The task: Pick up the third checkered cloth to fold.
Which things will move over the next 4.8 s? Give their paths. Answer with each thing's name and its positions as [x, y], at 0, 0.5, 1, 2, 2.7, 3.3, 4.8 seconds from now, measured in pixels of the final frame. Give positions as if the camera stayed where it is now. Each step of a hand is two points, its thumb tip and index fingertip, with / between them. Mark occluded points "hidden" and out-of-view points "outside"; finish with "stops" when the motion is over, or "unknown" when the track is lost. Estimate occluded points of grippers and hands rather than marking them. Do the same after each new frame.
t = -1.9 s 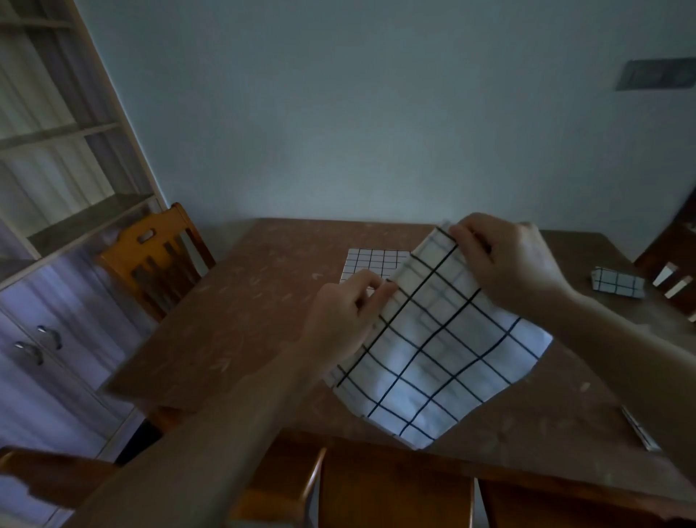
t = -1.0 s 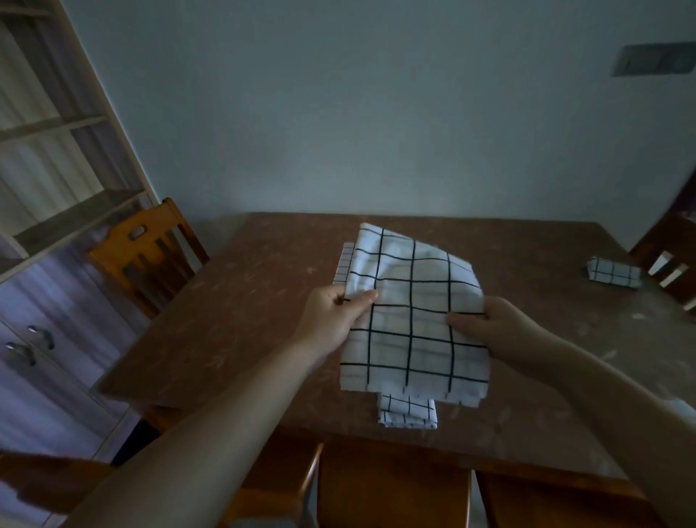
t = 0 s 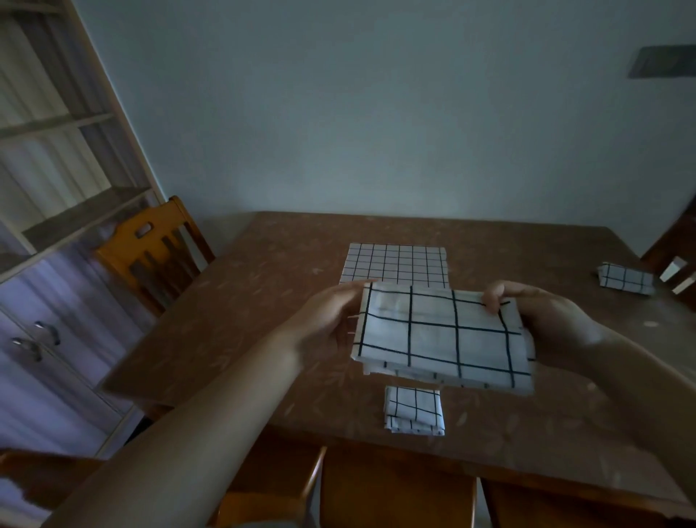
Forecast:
white checkered cloth: [444, 335] [416, 336] [419, 348] [416, 369] [410, 353] [411, 342] [436, 332]
left hand: [370, 287]/[388, 293] [397, 297]/[397, 299] [398, 301]/[397, 291] [421, 314]/[424, 297] [426, 263]/[433, 266] [384, 207]/[401, 221] [403, 293]/[418, 310]
right hand: [495, 314]/[497, 315] [492, 329]/[467, 313] [447, 291]/[441, 292] [444, 308]/[442, 307] [439, 319]/[442, 327] [423, 329]/[427, 332] [502, 301]/[474, 307]

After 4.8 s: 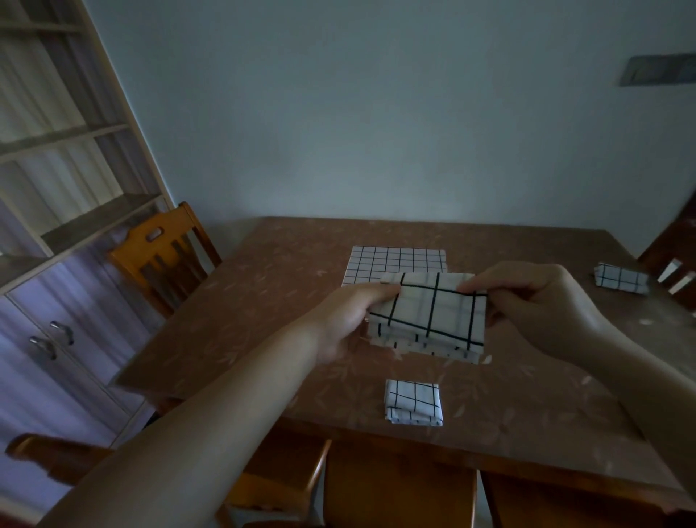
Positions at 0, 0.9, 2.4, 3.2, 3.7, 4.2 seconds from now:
white checkered cloth: [428, 316] [448, 353] [420, 361] [425, 358] [434, 326] [435, 315]
left hand: [398, 281]/[412, 298] [417, 298]/[431, 298] [422, 320]/[416, 296] [435, 291]/[433, 315] [423, 345]/[422, 342] [397, 314]/[413, 324]
right hand: [487, 288]/[460, 291] [431, 287]/[435, 314] [445, 351]/[452, 364] [425, 274]/[443, 311] [455, 252]/[473, 291] [486, 284]/[485, 321]

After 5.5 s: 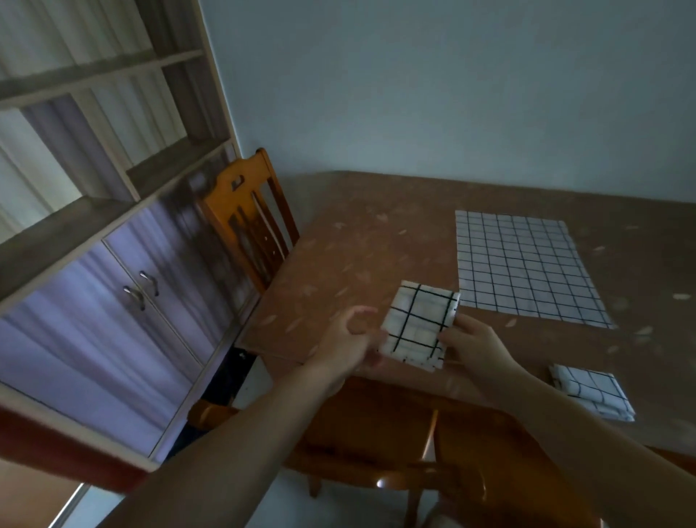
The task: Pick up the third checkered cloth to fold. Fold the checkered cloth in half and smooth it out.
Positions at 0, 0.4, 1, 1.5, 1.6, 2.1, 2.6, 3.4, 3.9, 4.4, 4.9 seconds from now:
white checkered cloth: [420, 324] [380, 329] [372, 347] stops
white checkered cloth: [522, 266] [522, 266] [522, 266] [522, 266] [522, 266] [522, 266] [528, 264] [564, 276] outside outside outside
left hand: [391, 332]/[380, 311] [361, 344]/[365, 334] [346, 333]/[349, 322] [455, 303]/[452, 275] [502, 301]/[492, 271] [539, 268]/[521, 243] [503, 284]/[482, 265] [519, 262]/[513, 262] outside outside/[628, 303] [658, 334]/[636, 337]
right hand: [436, 334]/[427, 325] [397, 346]/[397, 335] [394, 352]/[402, 343] [531, 326]/[533, 307] [588, 329]/[592, 306] [621, 278]/[634, 260] [546, 292]/[565, 274] [630, 280]/[613, 271] outside outside outside

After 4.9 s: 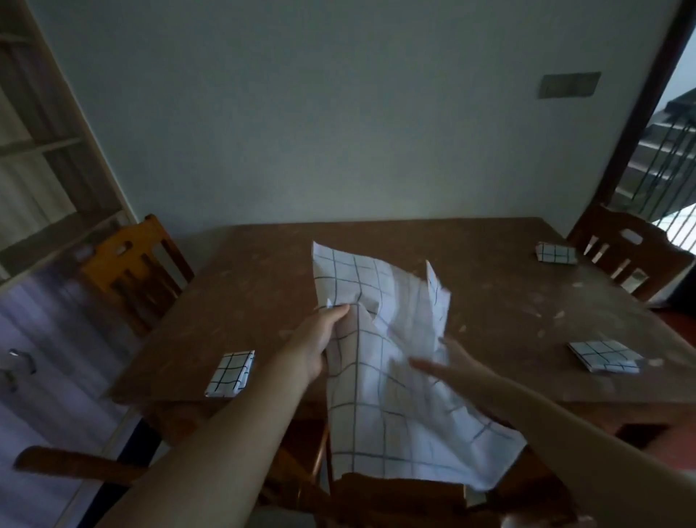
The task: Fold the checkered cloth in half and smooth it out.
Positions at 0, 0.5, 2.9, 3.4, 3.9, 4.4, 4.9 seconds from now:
white checkered cloth: [394, 376] [375, 392] [349, 338] [364, 354] [381, 371] [393, 352] [379, 336]
left hand: [352, 304]/[356, 311] [326, 320]/[321, 332] [348, 260]/[356, 271] unknown
right hand: [405, 362]/[435, 336] [466, 344]/[461, 355] [420, 335]/[412, 298] unknown

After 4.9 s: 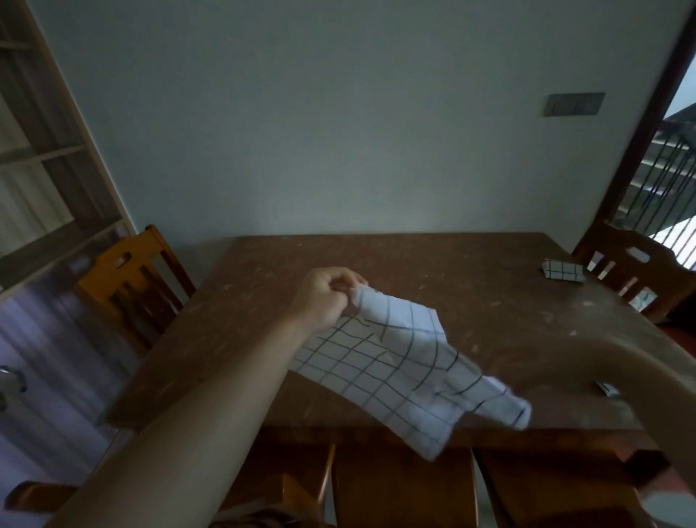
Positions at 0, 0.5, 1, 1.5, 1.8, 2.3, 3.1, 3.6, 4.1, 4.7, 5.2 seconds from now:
white checkered cloth: [402, 365] [392, 362] [387, 368] [411, 362] [416, 376] [442, 370] [442, 376] [441, 395] [455, 397] [460, 392] [468, 395]
left hand: [340, 302]/[353, 298] [386, 307]/[387, 270] [383, 312]/[368, 318] [423, 317]/[424, 312] [413, 324]/[429, 304] [393, 331]/[393, 317] [474, 285]/[466, 273] [454, 291]/[453, 283] [462, 292]/[460, 281] [456, 265]/[455, 270] [456, 285]/[459, 286]
right hand: [483, 366]/[465, 350] [412, 314]/[411, 315] [412, 338]/[421, 351] [430, 340]/[400, 331] [461, 312]/[478, 278] [476, 299]/[483, 297] [452, 297]/[467, 264] [443, 308]/[455, 323] [444, 309]/[467, 322] [455, 296]/[478, 317] [455, 307]/[478, 324]

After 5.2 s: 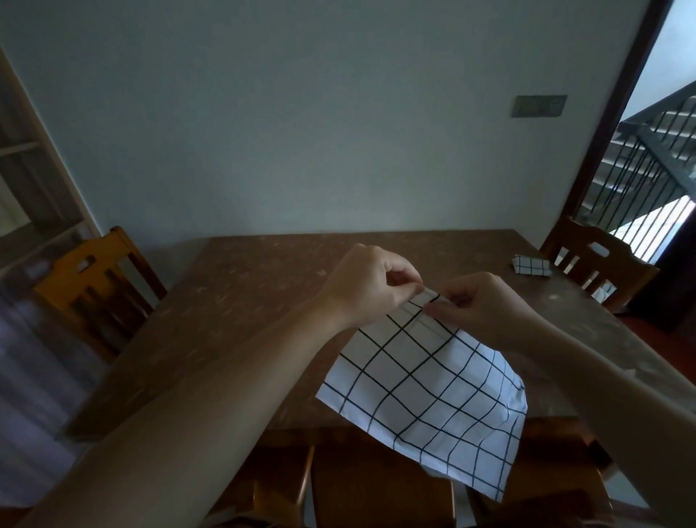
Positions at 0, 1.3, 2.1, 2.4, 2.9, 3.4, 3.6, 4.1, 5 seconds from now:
white checkered cloth: [433, 392] [437, 331] [423, 328] [422, 323] [461, 353] [393, 311] [393, 311] [492, 362] [444, 381]
left hand: [421, 284]/[423, 285] [371, 263]/[367, 266] [360, 251]/[370, 252] [354, 255]/[369, 243] [462, 248]/[446, 250] [347, 196]/[331, 221] [328, 210]/[316, 233] [473, 314]/[471, 286] [459, 314]/[441, 326]
right hand: [420, 305]/[441, 322] [489, 264]/[485, 254] [493, 261]/[485, 264] [500, 246]/[490, 254] [443, 247]/[463, 279] [488, 353]/[512, 366] [497, 333]/[512, 350] [473, 287]/[479, 295] [498, 256]/[494, 255]

